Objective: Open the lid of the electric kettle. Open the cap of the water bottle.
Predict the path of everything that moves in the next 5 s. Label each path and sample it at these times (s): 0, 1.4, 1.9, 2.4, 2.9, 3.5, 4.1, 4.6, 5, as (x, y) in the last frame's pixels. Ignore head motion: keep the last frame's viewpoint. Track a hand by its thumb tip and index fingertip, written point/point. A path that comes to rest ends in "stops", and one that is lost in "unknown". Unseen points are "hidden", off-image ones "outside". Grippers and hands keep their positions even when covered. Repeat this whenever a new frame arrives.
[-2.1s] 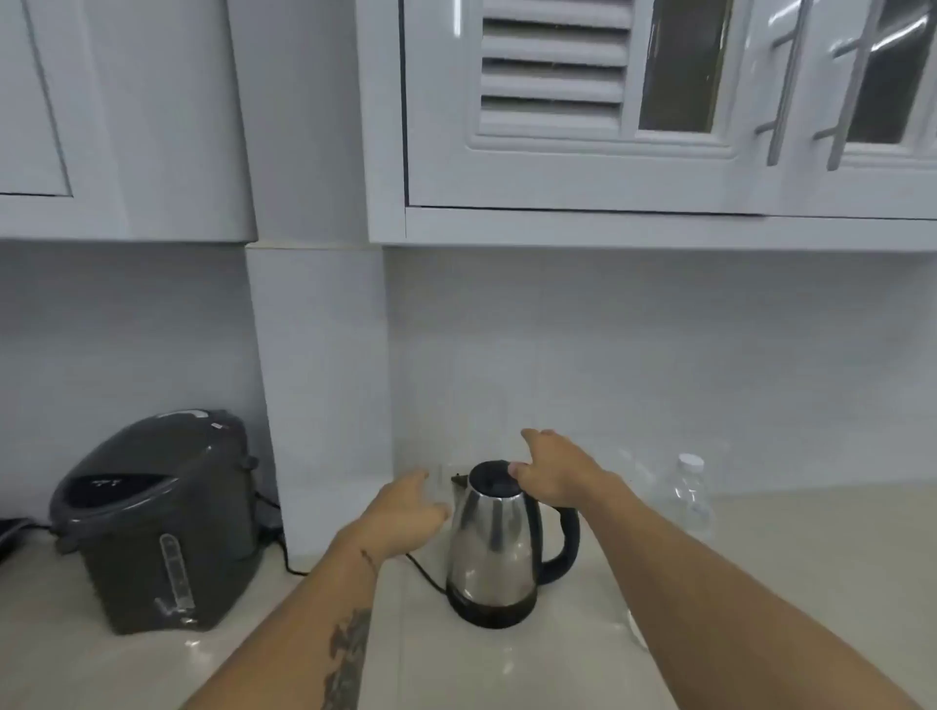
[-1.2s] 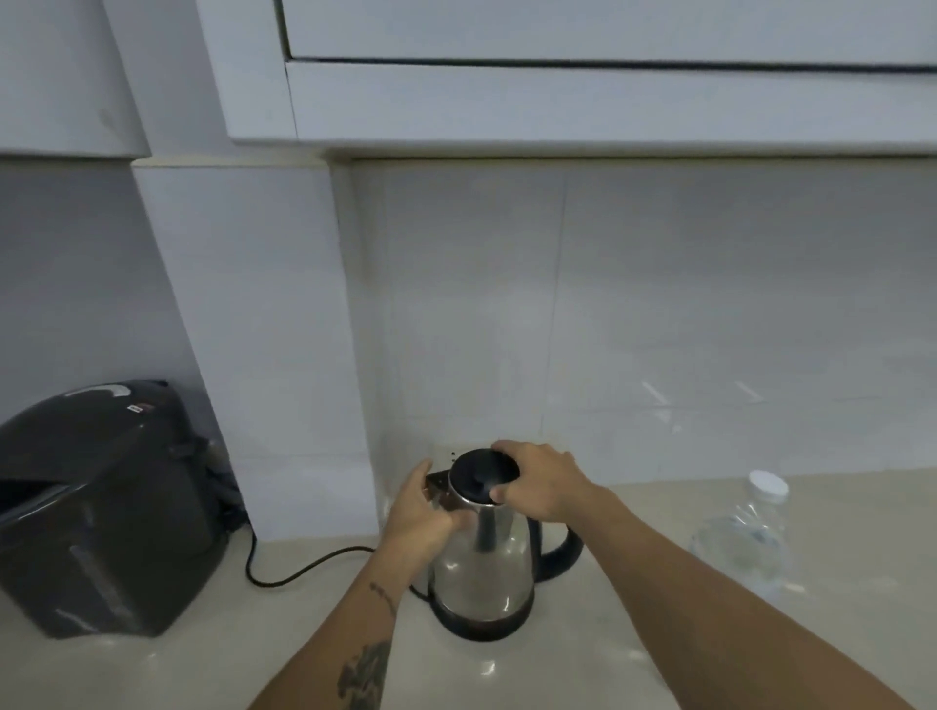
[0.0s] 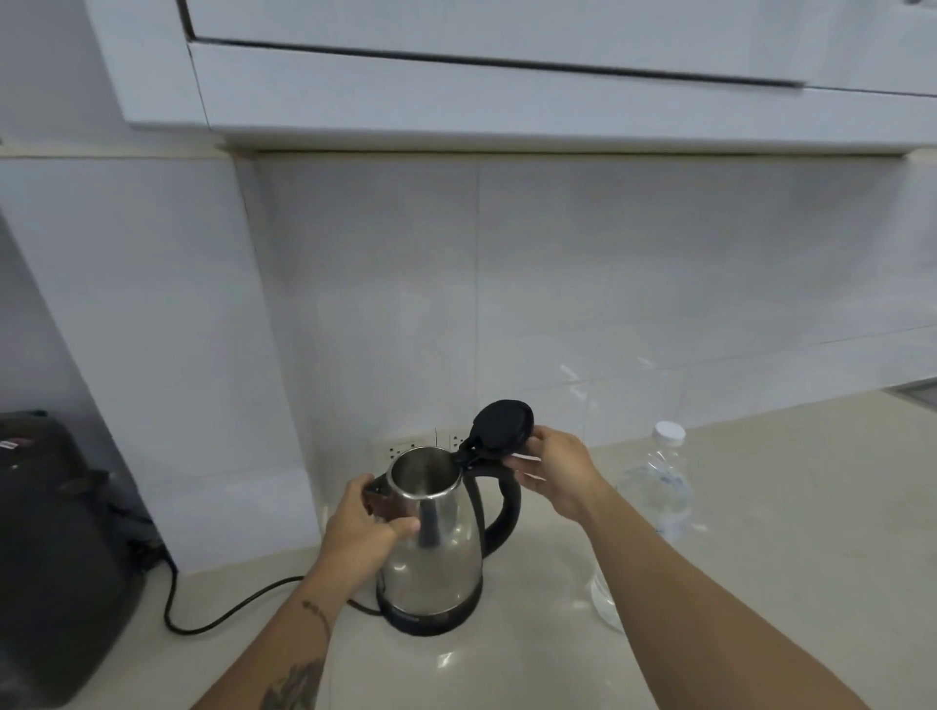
stainless steel electric kettle with black lid and handle: (433, 542) (432, 538) (431, 529) (437, 609) (446, 682) stops
clear plastic water bottle: (649, 515) (649, 515) (649, 515) (649, 515) (649, 515) (649, 515) (649, 515) (685, 567) (685, 640)
white bottle cap: (669, 432) (669, 432) (669, 432) (669, 432) (669, 432) (669, 432) (669, 432) (710, 472) (724, 516)
left hand: (422, 523)/(382, 476) (429, 560)/(392, 514) (432, 571)/(401, 510) (428, 673)/(400, 581) outside/(396, 637) (393, 651)/(333, 556) (608, 454)/(597, 420) (730, 551)/(659, 475) (764, 629)/(685, 539)
right hand: (534, 447)/(509, 434) (508, 504)/(512, 478) (513, 479)/(508, 463) (546, 563)/(539, 540) (558, 628)/(551, 599) (605, 599)/(585, 570) (663, 440)/(646, 425) (684, 477)/(711, 475) (691, 518)/(720, 518)

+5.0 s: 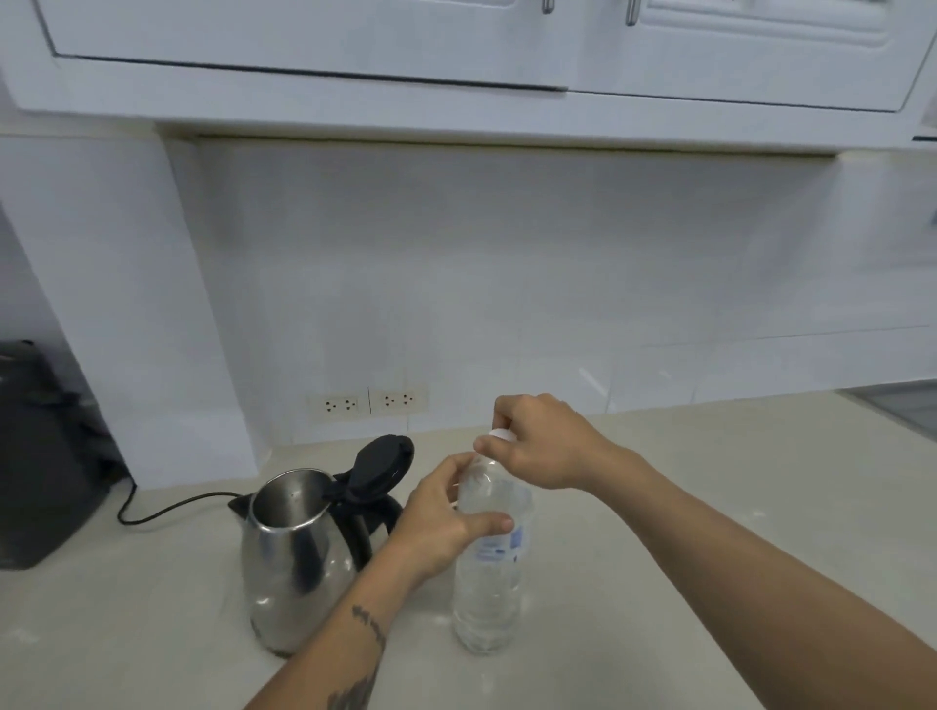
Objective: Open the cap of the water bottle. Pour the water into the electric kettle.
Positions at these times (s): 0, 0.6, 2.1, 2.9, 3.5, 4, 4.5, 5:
clear plastic water bottle: (492, 549) (487, 558) (490, 552) (488, 572) (366, 637) (370, 632) (407, 643) (421, 645)
white bottle cap: (501, 438) (498, 448) (587, 636) (587, 636) (587, 636) hidden hidden hidden
left hand: (515, 525)/(489, 463) (501, 543)/(483, 470) (514, 537)/(480, 466) (502, 485)/(475, 445) (283, 556)/(302, 477) (208, 541)/(205, 515) (247, 590)/(239, 543) (280, 590)/(264, 535)
right hand: (475, 438)/(503, 442) (514, 454)/(480, 449) (530, 585)/(532, 508) (451, 574)/(519, 426) (292, 597)/(336, 453) (286, 576)/(301, 430) (334, 578)/(293, 463) (326, 597)/(309, 482)

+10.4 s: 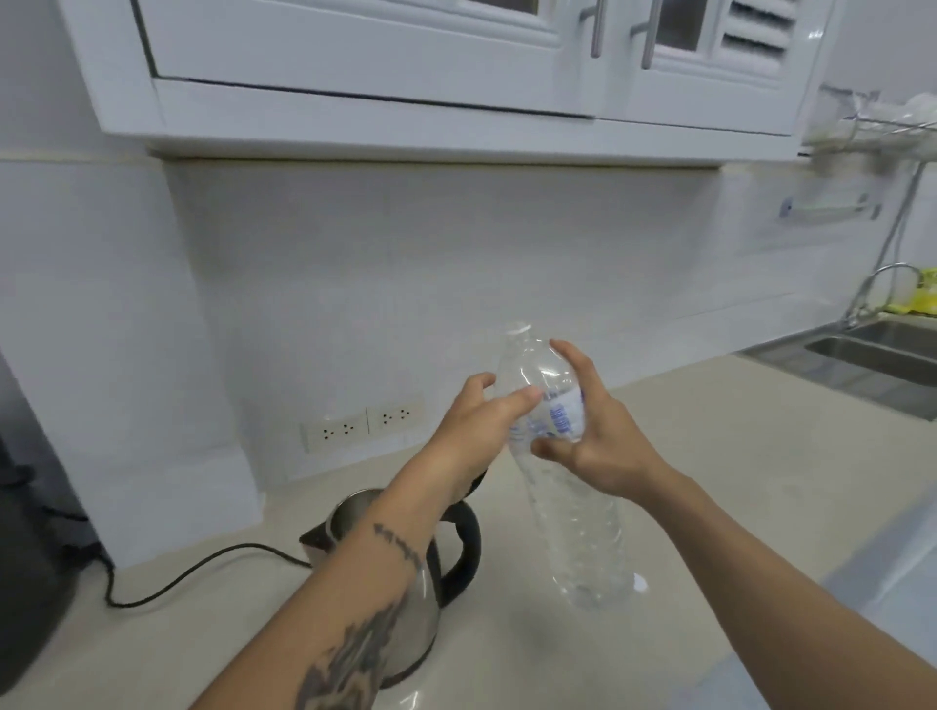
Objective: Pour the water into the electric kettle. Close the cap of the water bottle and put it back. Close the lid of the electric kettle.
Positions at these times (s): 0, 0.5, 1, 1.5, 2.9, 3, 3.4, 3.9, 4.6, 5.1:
clear plastic water bottle: (564, 468) (582, 436) (578, 438) (585, 438) (583, 442) (584, 442) (586, 442) (592, 441) (574, 443) (574, 443)
white bottle cap: (638, 583) (638, 583) (638, 583) (635, 580) (583, 362) stops
left hand: (535, 384)/(505, 375) (566, 373)/(577, 384) (599, 419)/(553, 390) (606, 429)/(560, 396) (604, 426)/(560, 396) (606, 427)/(561, 397) (611, 427)/(560, 395) (589, 415)/(560, 382) (347, 482)/(351, 454) (336, 569)/(306, 514)
right hand: (532, 444)/(549, 341) (559, 446)/(596, 363) (568, 451)/(586, 378) (628, 585)/(614, 555) (565, 370)/(581, 361) (573, 371)/(578, 363) (569, 362)/(597, 362) (595, 359)/(591, 339) (469, 475)/(459, 480) (389, 482)/(397, 451)

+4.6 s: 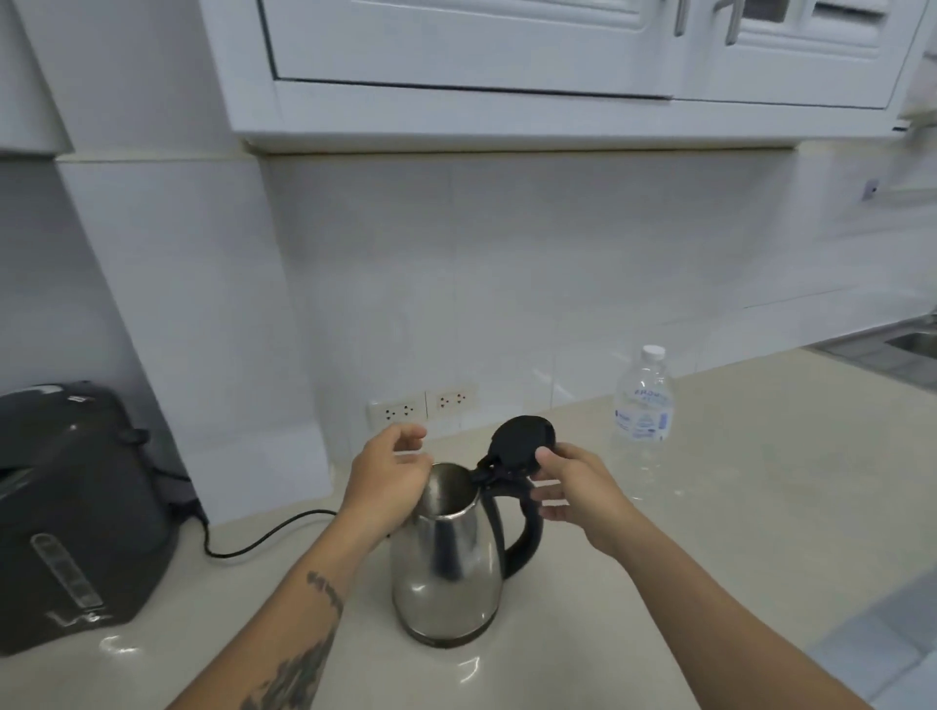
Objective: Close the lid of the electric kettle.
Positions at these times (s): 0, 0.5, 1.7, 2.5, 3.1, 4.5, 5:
stainless steel electric kettle with black lid and handle: (447, 556) (441, 557) (446, 557) (449, 555) (452, 551) (425, 465) (428, 472)
left hand: (424, 454)/(427, 428) (411, 534)/(381, 484) (437, 564)/(410, 511) (437, 565)/(409, 525) (452, 600)/(409, 523) (430, 481)/(402, 440) (433, 487)/(403, 446)
right hand: (537, 453)/(526, 459) (463, 456)/(469, 427) (432, 478)/(449, 477) (528, 517)/(527, 484) (524, 534)/(524, 512) (491, 439)/(489, 430) (492, 448)/(491, 438)

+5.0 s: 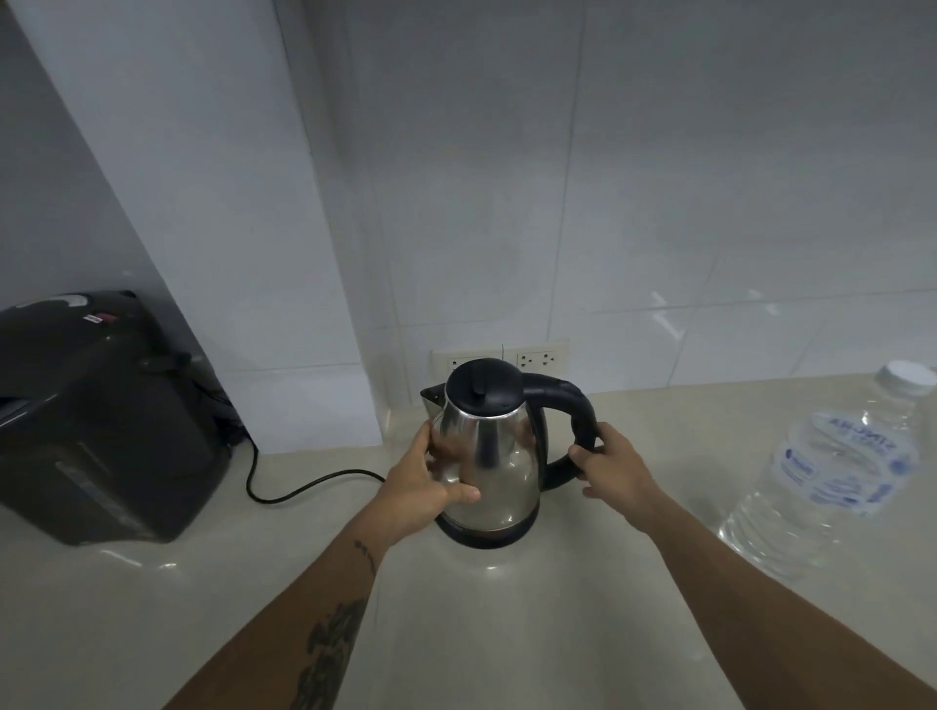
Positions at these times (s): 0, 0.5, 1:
left hand: (482, 491)/(455, 425) (495, 472)/(457, 424) (493, 470)/(463, 432)
right hand: (575, 447)/(576, 431) (559, 440)/(566, 373) (575, 444)/(584, 391)

